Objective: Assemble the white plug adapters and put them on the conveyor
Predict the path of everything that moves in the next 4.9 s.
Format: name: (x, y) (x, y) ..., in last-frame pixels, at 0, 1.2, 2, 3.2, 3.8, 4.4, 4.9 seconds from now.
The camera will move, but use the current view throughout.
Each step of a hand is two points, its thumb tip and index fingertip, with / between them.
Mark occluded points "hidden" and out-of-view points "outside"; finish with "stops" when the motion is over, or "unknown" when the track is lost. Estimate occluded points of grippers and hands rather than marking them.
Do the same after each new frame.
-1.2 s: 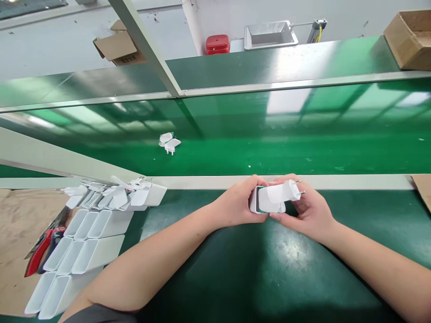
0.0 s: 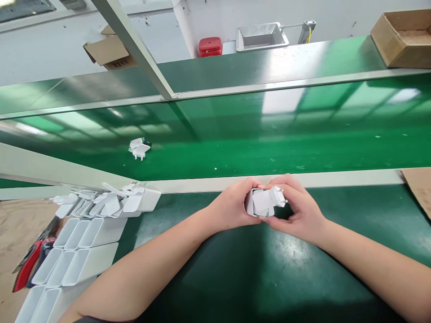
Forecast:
white plug adapter: (263, 202) (262, 212) (259, 212) (263, 209) (262, 205) stops
left hand: (268, 221)/(263, 196) (266, 229)/(263, 199) (267, 220)/(262, 196) (266, 219)/(263, 199) (269, 223)/(263, 195) stops
right hand: (264, 215)/(262, 193) (267, 224)/(267, 197) (267, 221)/(263, 198) (265, 232)/(266, 203) (269, 226)/(269, 186) (265, 220)/(270, 194) (265, 220)/(268, 194)

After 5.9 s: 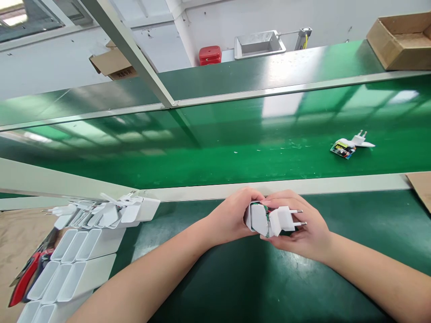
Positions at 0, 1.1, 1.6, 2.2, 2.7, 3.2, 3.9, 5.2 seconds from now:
white plug adapter: (265, 219) (264, 220) (260, 217) (240, 189) (250, 199) (309, 213) (316, 238) (338, 209)
left hand: (271, 235)/(264, 206) (270, 235)/(262, 207) (273, 234)/(267, 207) (262, 204)/(249, 188) (265, 217)/(263, 178) (272, 214)/(258, 164) (265, 200)/(260, 166) (263, 196)/(261, 177)
right hand: (265, 235)/(266, 207) (264, 234)/(263, 207) (261, 233)/(257, 204) (260, 231)/(254, 204) (263, 217)/(249, 207) (315, 217)/(306, 206) (320, 229)/(308, 219) (345, 208)/(337, 186)

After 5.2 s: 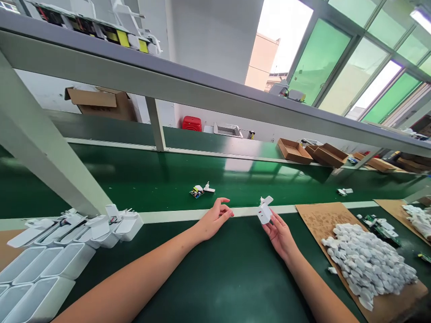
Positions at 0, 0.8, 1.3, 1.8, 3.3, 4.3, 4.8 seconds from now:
white plug adapter: (265, 212) (267, 202) (223, 220) (237, 207) (172, 187) stops
circuit board with white plug cap: (344, 192) (344, 192) (344, 192) (344, 192) (344, 192) (313, 191) (288, 182)
left hand: (231, 211)/(230, 203) (234, 215)/(233, 213) (234, 215)/(233, 211) (196, 245)/(189, 249) (238, 218)/(234, 215) (241, 220)/(238, 213) (242, 221)/(238, 213)
right hand: (270, 216)/(268, 208) (265, 218)/(264, 210) (247, 216)/(243, 207) (237, 204)/(238, 193) (237, 194)/(236, 191) (305, 191)/(312, 192) (281, 179)/(283, 179)

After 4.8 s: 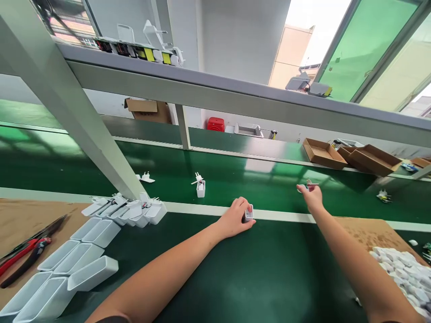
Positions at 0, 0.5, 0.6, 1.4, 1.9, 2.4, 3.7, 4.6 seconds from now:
circuit board with white plug cap: (307, 188) (260, 207) (256, 204) (258, 193) (256, 194) (257, 193) (253, 193) (252, 195)
right hand: (303, 183)/(305, 184) (266, 200)/(268, 203) (266, 200)/(265, 200) (267, 198)/(263, 196) (266, 199)/(264, 197) (266, 200)/(264, 196) (264, 201)/(260, 199) (264, 200)/(259, 199)

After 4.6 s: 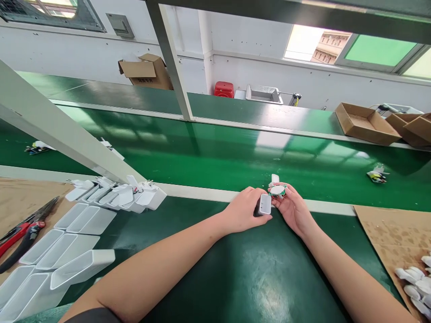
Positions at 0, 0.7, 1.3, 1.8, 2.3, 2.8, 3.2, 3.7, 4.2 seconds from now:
white adapter casing: (264, 205) (264, 206) (265, 206) (264, 207) (265, 207) (264, 207) (262, 208) (259, 211) (258, 212)
circuit board with white plug cap: (277, 189) (277, 189) (277, 190) (277, 190) (278, 190) (280, 196) (279, 199) (271, 206) (270, 210)
right hand: (285, 188)/(278, 186) (285, 187)/(276, 186) (285, 186)/(276, 187) (285, 186)/(276, 187) (285, 189)/(278, 186) (279, 206)/(283, 191) (277, 211)/(284, 194) (270, 220)/(275, 201) (268, 225)/(271, 210)

